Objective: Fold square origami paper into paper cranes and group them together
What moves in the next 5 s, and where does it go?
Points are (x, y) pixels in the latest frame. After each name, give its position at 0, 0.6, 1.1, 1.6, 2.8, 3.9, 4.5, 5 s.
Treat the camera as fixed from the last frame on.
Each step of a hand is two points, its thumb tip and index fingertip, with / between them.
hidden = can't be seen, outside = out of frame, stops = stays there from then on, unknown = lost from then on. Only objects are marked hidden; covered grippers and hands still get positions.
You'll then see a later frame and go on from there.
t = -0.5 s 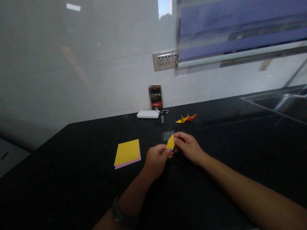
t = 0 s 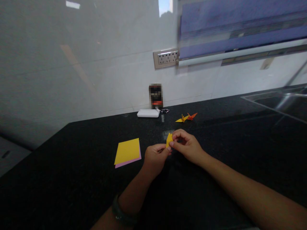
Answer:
yellow origami crane: (169, 140) (169, 139) (167, 140) (167, 139) (169, 147) (168, 145) stops
left hand: (171, 147)/(173, 150) (169, 146)/(172, 147) (169, 145)/(172, 148) (168, 144)/(170, 145) (166, 143)/(170, 149) (166, 143)/(169, 147) (165, 141)/(166, 146) (169, 145)/(169, 148)
right hand: (171, 143)/(173, 141) (171, 144)/(170, 144) (172, 146)/(167, 148) (170, 148)/(165, 148) (171, 146)/(171, 150) (169, 145)/(170, 150) (166, 151)/(169, 154) (167, 152)/(171, 155)

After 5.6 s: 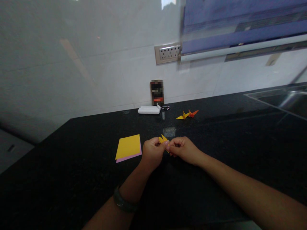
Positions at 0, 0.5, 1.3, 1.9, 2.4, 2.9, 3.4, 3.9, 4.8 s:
yellow origami crane: (165, 140) (168, 148) (168, 150) (168, 151) (168, 153) (169, 152) (168, 150) stops
left hand: (169, 142)/(168, 146) (174, 148)/(172, 149) (170, 141)/(170, 144) (170, 142)/(170, 146) (172, 145)/(171, 148) (174, 149)/(172, 146) (172, 145)/(170, 143) stops
right hand: (166, 148)/(171, 154) (169, 143)/(170, 145) (170, 142)/(170, 143) (170, 144)/(170, 145) (174, 147)/(170, 147) (174, 146)/(172, 148) stops

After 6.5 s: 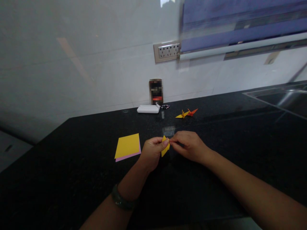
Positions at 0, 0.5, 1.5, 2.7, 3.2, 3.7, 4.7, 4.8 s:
yellow origami crane: (166, 148) (165, 147) (164, 146) (165, 144) (171, 136) stops
left hand: (170, 141)/(170, 140) (170, 141)/(169, 142) (168, 140)/(168, 142) (167, 137)/(166, 139) (167, 136)/(164, 137) (167, 139)/(166, 145) stops
right hand: (172, 143)/(171, 145) (172, 144)/(170, 146) (171, 143)/(171, 146) (174, 130)/(176, 138) (173, 132)/(175, 135) (175, 136)/(176, 139) (176, 135)/(178, 137) (175, 137)/(176, 139)

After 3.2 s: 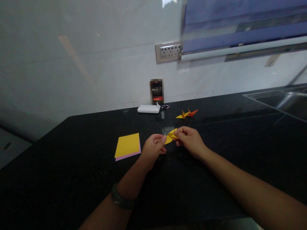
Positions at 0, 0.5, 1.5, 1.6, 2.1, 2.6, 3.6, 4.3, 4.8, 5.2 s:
yellow origami crane: (171, 136) (171, 138) (171, 137) (171, 138) (171, 143) (168, 136) (168, 135) (169, 133) (168, 132) (176, 124)
left hand: (167, 136)/(164, 137) (167, 139)/(166, 145) (166, 138)/(164, 145) (167, 139)/(165, 144) (170, 142)/(168, 148) (166, 136)/(166, 141) (165, 136)/(165, 143) (163, 135)/(162, 140) (161, 133)/(159, 138) (156, 132)/(156, 135)
right hand: (174, 132)/(175, 135) (175, 136)/(176, 139) (176, 135)/(178, 137) (175, 137)/(177, 139) (173, 142)/(173, 144) (170, 138)/(171, 139) (170, 137)/(172, 139) (172, 133)/(175, 138) (175, 129)/(179, 136) (179, 126)/(182, 132)

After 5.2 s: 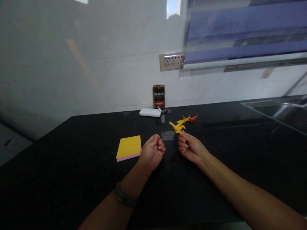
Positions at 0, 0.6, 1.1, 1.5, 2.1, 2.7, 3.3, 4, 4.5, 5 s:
yellow origami crane: (177, 128) (185, 123) (185, 125) stops
yellow square paper sheet: (129, 147) (129, 147) (129, 147) (129, 147) (129, 147) (132, 147) (133, 146) (125, 141) (123, 139) (170, 133)
left hand: (159, 135)/(158, 138) (155, 133)/(155, 137) (156, 134)/(157, 137) (157, 134)/(157, 137) (162, 136)/(161, 141) (136, 157)/(131, 149) (142, 155)/(132, 150) (121, 148)/(122, 148) (122, 140)/(120, 144) (169, 147)/(173, 144)
right hand: (180, 130)/(183, 136) (190, 121)/(195, 125) (192, 122)/(191, 123) (197, 120)/(196, 122) (164, 132)/(167, 139) (170, 132)/(171, 137) (168, 134)/(169, 138) (167, 134)/(169, 138) (168, 134)/(170, 138) (171, 132)/(170, 133)

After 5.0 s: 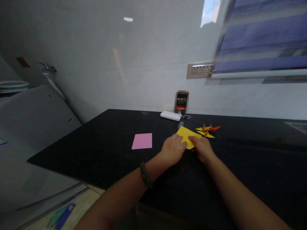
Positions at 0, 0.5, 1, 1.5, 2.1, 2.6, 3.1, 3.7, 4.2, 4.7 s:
yellow square paper sheet: (188, 137) (177, 142) (176, 138) (178, 142) (176, 141) (183, 142) stops
left hand: (185, 148)/(189, 147) (166, 129)/(178, 137) (173, 133)/(176, 132) (176, 139)/(178, 137) (175, 136)/(179, 136) (185, 145)/(186, 138) (181, 139)/(182, 135) (182, 140)/(181, 138) stops
right hand: (188, 136)/(188, 136) (183, 144)/(176, 143) (193, 133)/(188, 134) (188, 137)/(185, 138) (184, 149)/(176, 148) (188, 142)/(189, 144) (187, 141)/(186, 140) (189, 140)/(192, 144) stops

